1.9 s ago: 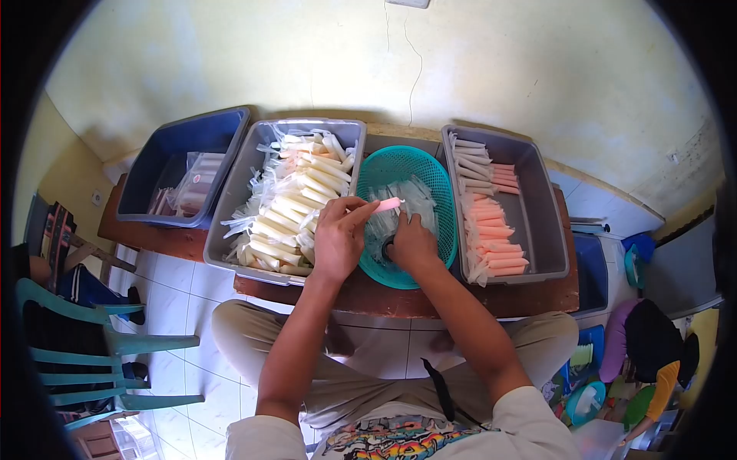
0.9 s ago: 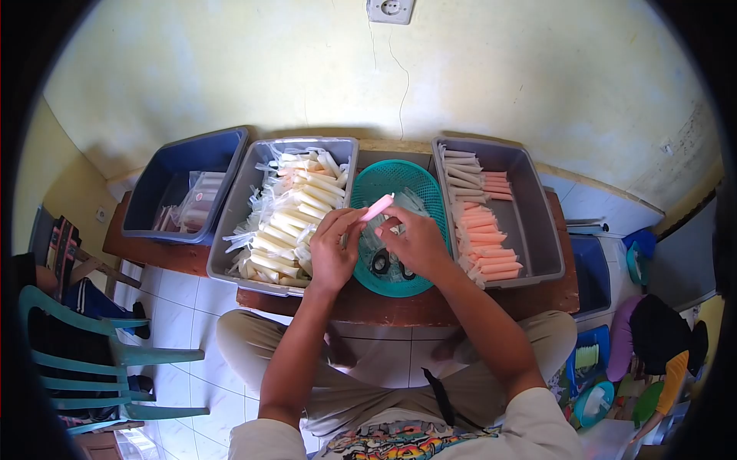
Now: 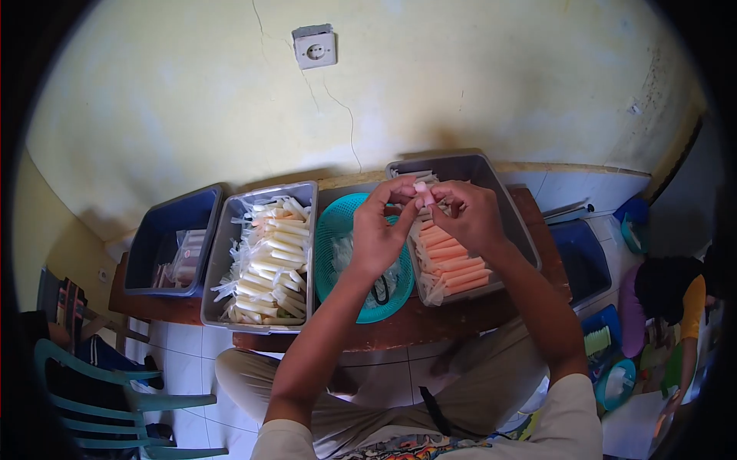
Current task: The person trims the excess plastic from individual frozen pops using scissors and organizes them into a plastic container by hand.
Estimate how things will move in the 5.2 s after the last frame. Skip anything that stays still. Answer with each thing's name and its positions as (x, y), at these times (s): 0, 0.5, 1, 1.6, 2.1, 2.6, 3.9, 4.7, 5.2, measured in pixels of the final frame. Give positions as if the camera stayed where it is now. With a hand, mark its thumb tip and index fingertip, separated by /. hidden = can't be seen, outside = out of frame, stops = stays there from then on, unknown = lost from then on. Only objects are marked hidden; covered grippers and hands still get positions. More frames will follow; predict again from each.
pink frozen pop: (425, 195) (471, 195) (465, 201) (461, 206) (460, 207) (462, 206) stops
left hand: (418, 203)/(412, 179) (464, 193)/(458, 188) (459, 206)/(459, 199) (464, 220)/(461, 211) (462, 218)/(457, 219) (462, 219)/(457, 220) (442, 240)/(447, 229) (433, 272)/(436, 247) (436, 241)/(444, 230)
right hand: (429, 207)/(430, 192) (479, 198)/(479, 188) (472, 203)/(471, 199) (469, 209)/(466, 208) (469, 207)/(467, 206) (466, 210)/(468, 206) (464, 237)/(463, 222) (456, 252)/(453, 245) (460, 241)/(459, 232)

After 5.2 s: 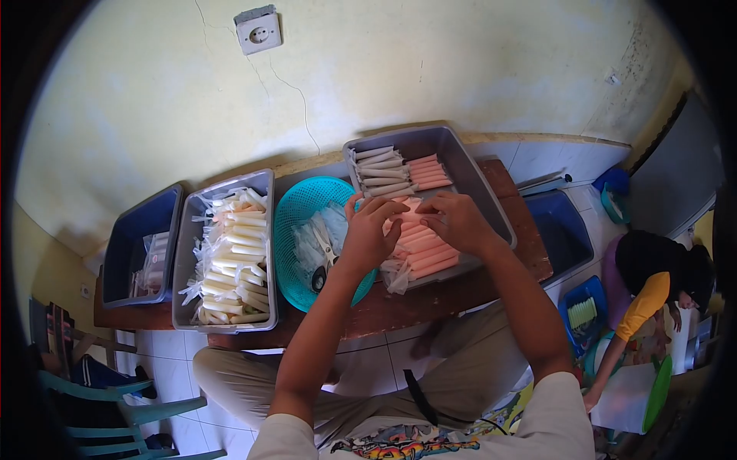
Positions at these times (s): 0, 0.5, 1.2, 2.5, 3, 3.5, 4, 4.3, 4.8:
pink frozen pop: (411, 215) (355, 216) (298, 227) (292, 237) (269, 224) (269, 237) (281, 242) stops
left hand: (398, 222)/(405, 209) (341, 217)/(352, 205) (290, 242)/(288, 223) (291, 246)/(286, 230) (266, 238)/(262, 219) (262, 250)/(261, 233) (271, 256)/(276, 240) stops
right hand: (423, 221)/(422, 211) (359, 230)/(353, 212) (300, 239)/(303, 217) (323, 276)/(333, 248) (305, 275)/(325, 229) (312, 309)/(313, 247) (310, 308)/(315, 251) stops

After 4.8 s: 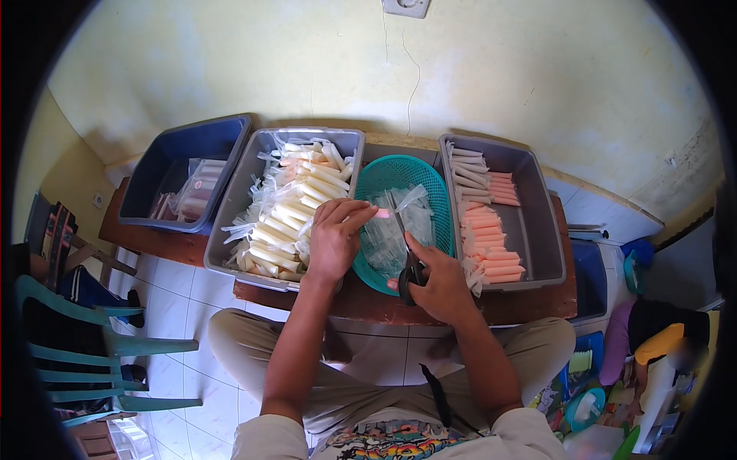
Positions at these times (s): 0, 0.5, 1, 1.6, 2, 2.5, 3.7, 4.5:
black-handled scissors: (405, 237) (410, 236) (402, 222) (393, 233) (392, 234) (402, 231) stops
pink frozen pop: (375, 213) (376, 212) (375, 211) (377, 211) (379, 212) (383, 211) (485, 237) (544, 207)
left hand: (358, 223)/(373, 209) (356, 220)/(373, 207) (358, 220)/(372, 207) (360, 220)/(373, 206) (361, 221)/(374, 208) (365, 220)/(376, 205) (451, 213)/(453, 201) (512, 194)/(509, 186)
right hand: (388, 287)/(409, 233) (392, 281)/(413, 230) (392, 249)/(408, 212) (389, 254)/(402, 222) (382, 259)/(399, 222) (389, 242)/(399, 209) (458, 225)/(461, 214) (532, 212)/(534, 204)

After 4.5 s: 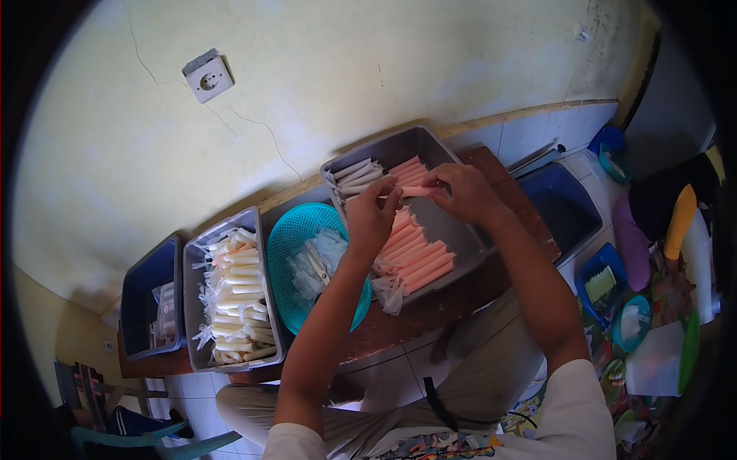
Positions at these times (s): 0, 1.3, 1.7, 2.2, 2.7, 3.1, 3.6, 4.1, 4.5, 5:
left hand: (396, 189)/(392, 182) (422, 195)/(416, 199) (428, 197)/(419, 200) (426, 198)/(415, 203) (418, 193)/(414, 202) (401, 171)/(406, 180) (379, 239)/(380, 227) (379, 242)/(379, 232) (376, 247)/(383, 231) (372, 237)/(374, 221)
right hand: (430, 193)/(428, 183) (427, 189)/(427, 183) (427, 194)/(426, 186) (427, 190)/(428, 187) (425, 188)/(426, 188) (419, 190)/(415, 181) (396, 230)/(386, 224) (393, 232)/(390, 230) (395, 230)/(394, 229) (390, 232)/(385, 221)

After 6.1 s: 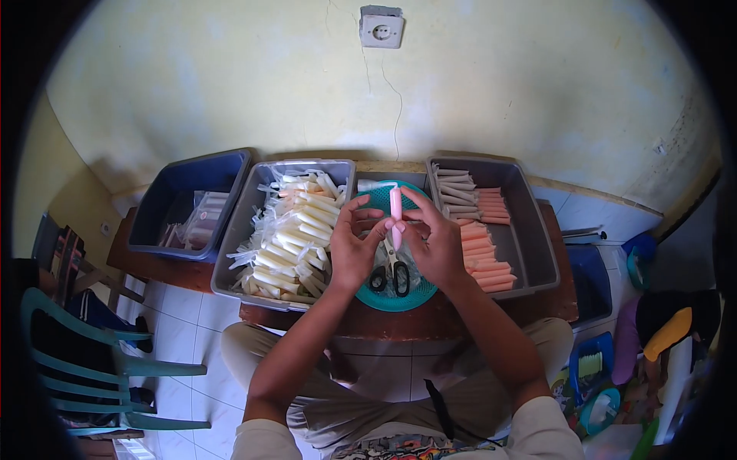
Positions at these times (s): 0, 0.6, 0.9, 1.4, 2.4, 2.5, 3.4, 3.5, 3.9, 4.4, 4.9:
black-handled scissors: (391, 258) (391, 258) (391, 258) (389, 255) (398, 238) (401, 240) (402, 252) (402, 253) (403, 254) (406, 254) (399, 251)
pink frozen pop: (396, 214) (391, 222) (387, 223) (372, 230) (351, 215) (347, 215) (369, 235) stops
left hand: (388, 221)/(371, 201) (387, 241)/(385, 218) (382, 240)/(381, 219) (369, 245)/(366, 226) (347, 230)/(344, 210) (343, 228)/(341, 208) (358, 245)/(363, 227) stops
right hand: (398, 224)/(399, 193) (395, 232)/(399, 203) (394, 238)/(398, 208) (383, 277)/(392, 256) (387, 275)/(402, 220) (390, 282)/(401, 221) (390, 293)/(400, 239) (390, 295)/(401, 238) (389, 296)/(401, 241) (387, 297)/(403, 241) (379, 283)/(399, 234)

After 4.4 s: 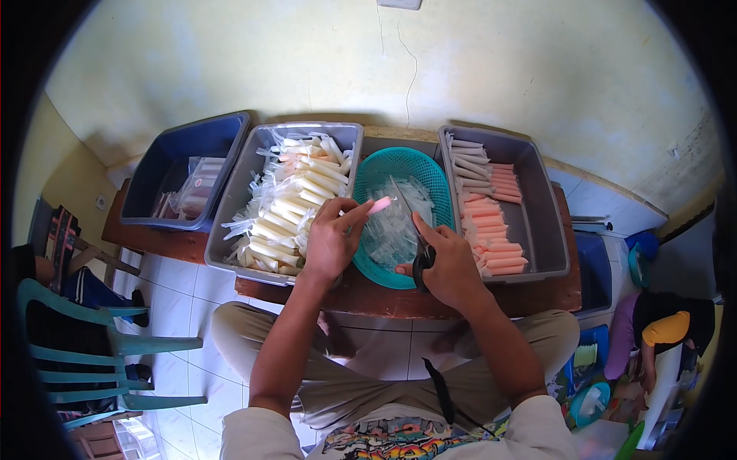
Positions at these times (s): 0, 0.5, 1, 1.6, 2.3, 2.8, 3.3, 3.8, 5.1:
black-handled scissors: (417, 229) (408, 224) (402, 218) (399, 230) (393, 228) (407, 236) stops
pink frozen pop: (377, 207) (374, 206) (373, 205) (376, 206) (376, 203) (410, 203) (499, 196) (521, 190) (504, 201)
left hand: (363, 219)/(370, 202) (362, 217)/(367, 199) (360, 217)/(365, 200) (363, 217)/(368, 199) (367, 216)/(370, 196) (407, 218)/(406, 199) (484, 193)/(485, 176) (516, 196)/(513, 179) (511, 210)/(501, 210)
right hand: (394, 275)/(415, 214) (386, 258)/(409, 206) (392, 243)/(407, 205) (387, 251)/(399, 218) (381, 243)/(391, 206) (413, 224)/(419, 204) (506, 208)/(506, 191) (529, 194)/(528, 190) (514, 199)/(512, 200)

